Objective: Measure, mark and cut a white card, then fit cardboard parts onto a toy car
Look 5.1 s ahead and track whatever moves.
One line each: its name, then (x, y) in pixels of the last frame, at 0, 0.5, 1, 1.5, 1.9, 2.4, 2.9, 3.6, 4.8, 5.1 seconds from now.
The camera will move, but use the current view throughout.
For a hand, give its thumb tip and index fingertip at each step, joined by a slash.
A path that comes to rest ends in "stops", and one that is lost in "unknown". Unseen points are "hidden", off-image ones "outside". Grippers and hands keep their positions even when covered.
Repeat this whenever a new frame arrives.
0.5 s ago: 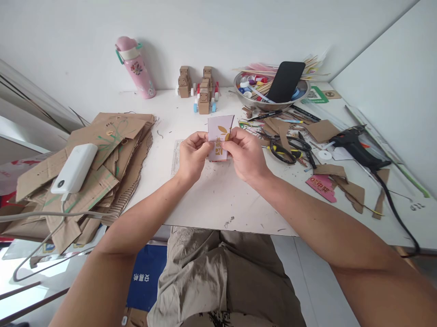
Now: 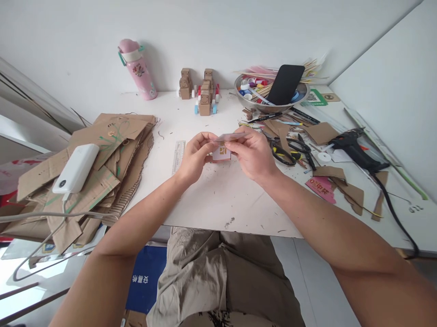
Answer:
folded cardboard piece with pink printed side: (222, 146) (231, 159) (226, 160) (222, 153) (227, 145) (223, 132) (216, 146) (218, 149) (223, 141) (220, 142)
left hand: (219, 143)/(211, 142) (238, 152)/(227, 160) (238, 153)/(206, 164) (229, 136)/(212, 158) (218, 124)/(224, 151) (217, 141)/(207, 135) (209, 166)/(214, 149) (211, 164)/(213, 152) (219, 152)/(214, 145) (217, 159)/(214, 144)
right hand: (217, 142)/(227, 145) (223, 142)/(222, 147) (218, 147)/(229, 158) (226, 141)/(219, 136) (225, 142)/(217, 143) (223, 127)/(220, 132) (216, 142)/(210, 146) (217, 149)/(208, 149) (213, 142)/(212, 143) (213, 140)/(212, 142)

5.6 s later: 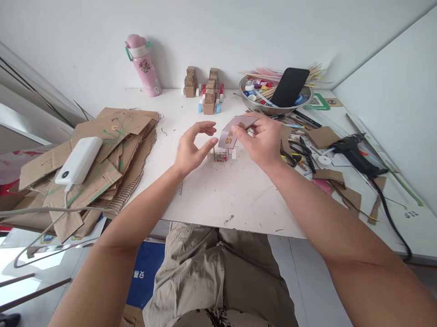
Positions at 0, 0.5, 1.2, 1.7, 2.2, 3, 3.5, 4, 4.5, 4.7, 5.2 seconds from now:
folded cardboard piece with pink printed side: (234, 130) (226, 143) (224, 143) (223, 147) (222, 143) (225, 149) (222, 151) (223, 156) (228, 149) stops
left hand: (221, 137)/(215, 125) (222, 135)/(212, 138) (220, 137)/(210, 140) (217, 139)/(209, 142) (219, 135)/(208, 140) (227, 134)/(214, 144) (225, 141)/(211, 147) (230, 143)/(217, 151) (228, 137)/(225, 146) (229, 138)/(231, 148) (229, 145)/(227, 153)
right hand: (226, 127)/(228, 128) (214, 140)/(222, 137) (218, 139)/(225, 145) (217, 139)/(225, 146) (219, 137)/(229, 143) (223, 136)/(226, 143) (224, 148)/(219, 146) (224, 153)/(231, 154) (226, 143)/(239, 145) (231, 142)/(238, 144) (228, 140)/(228, 145)

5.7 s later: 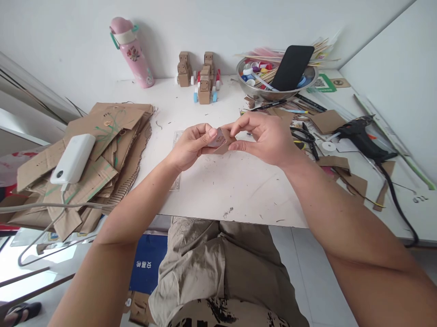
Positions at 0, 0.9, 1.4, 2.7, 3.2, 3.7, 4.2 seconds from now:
folded cardboard piece with pink printed side: (221, 140) (232, 131) (231, 133) (232, 134) (235, 127) (229, 137) (228, 136)
unfinished cardboard toy car with white wheels: (213, 150) (216, 137) (219, 140) (220, 134) (219, 132) (217, 138) (217, 136)
left hand: (220, 129)/(204, 142) (222, 144)/(214, 140) (223, 139)/(227, 129) (219, 130)/(223, 130) (216, 130)/(213, 129) (220, 136)/(224, 134) (222, 130)/(225, 134)
right hand: (217, 153)/(233, 139) (227, 140)/(231, 136) (229, 137)/(234, 134) (227, 139)/(224, 138) (229, 135)/(223, 133) (226, 140)/(230, 144) (223, 140)/(210, 132)

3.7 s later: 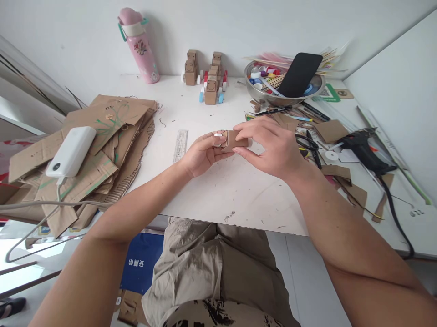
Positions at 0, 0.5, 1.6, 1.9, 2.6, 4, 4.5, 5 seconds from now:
folded cardboard piece with pink printed side: (236, 139) (235, 139) (233, 139) (233, 139) (239, 136) (247, 136) (245, 137) (236, 131)
unfinished cardboard toy car with white wheels: (223, 140) (223, 138) (222, 139) (222, 139) (227, 137) (232, 138) (232, 142) (236, 121)
left hand: (226, 137)/(230, 136) (228, 132)/(231, 136) (232, 126)/(237, 140) (233, 126)/(242, 143) (239, 145)/(239, 138) (242, 148)/(227, 126) (227, 115)/(232, 137) (233, 136)/(226, 129)
right hand: (233, 142)/(236, 147) (229, 142)/(216, 133) (229, 143)/(216, 123) (228, 146)/(214, 122) (226, 144)/(215, 121) (227, 147)/(229, 125) (239, 140)/(229, 143) (236, 135)/(230, 142)

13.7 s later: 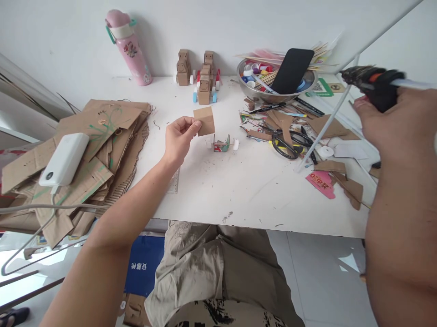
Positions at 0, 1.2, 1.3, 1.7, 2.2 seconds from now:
folded cardboard piece with pink printed side: (204, 121) (306, 146) (306, 149) (302, 150) (264, 148)
long translucent glue stick: (326, 127) (307, 82) (307, 88) (301, 97) (291, 100)
left hand: (201, 120)/(192, 127) (322, 140)/(288, 148) (325, 141)/(286, 151) (322, 144)/(280, 153) (277, 142)/(249, 149)
right hand: (337, 102)/(349, 100) (373, 50)/(417, 34) (336, 75)/(371, 56) (315, 79)/(333, 79) (413, 55)/(427, 57)

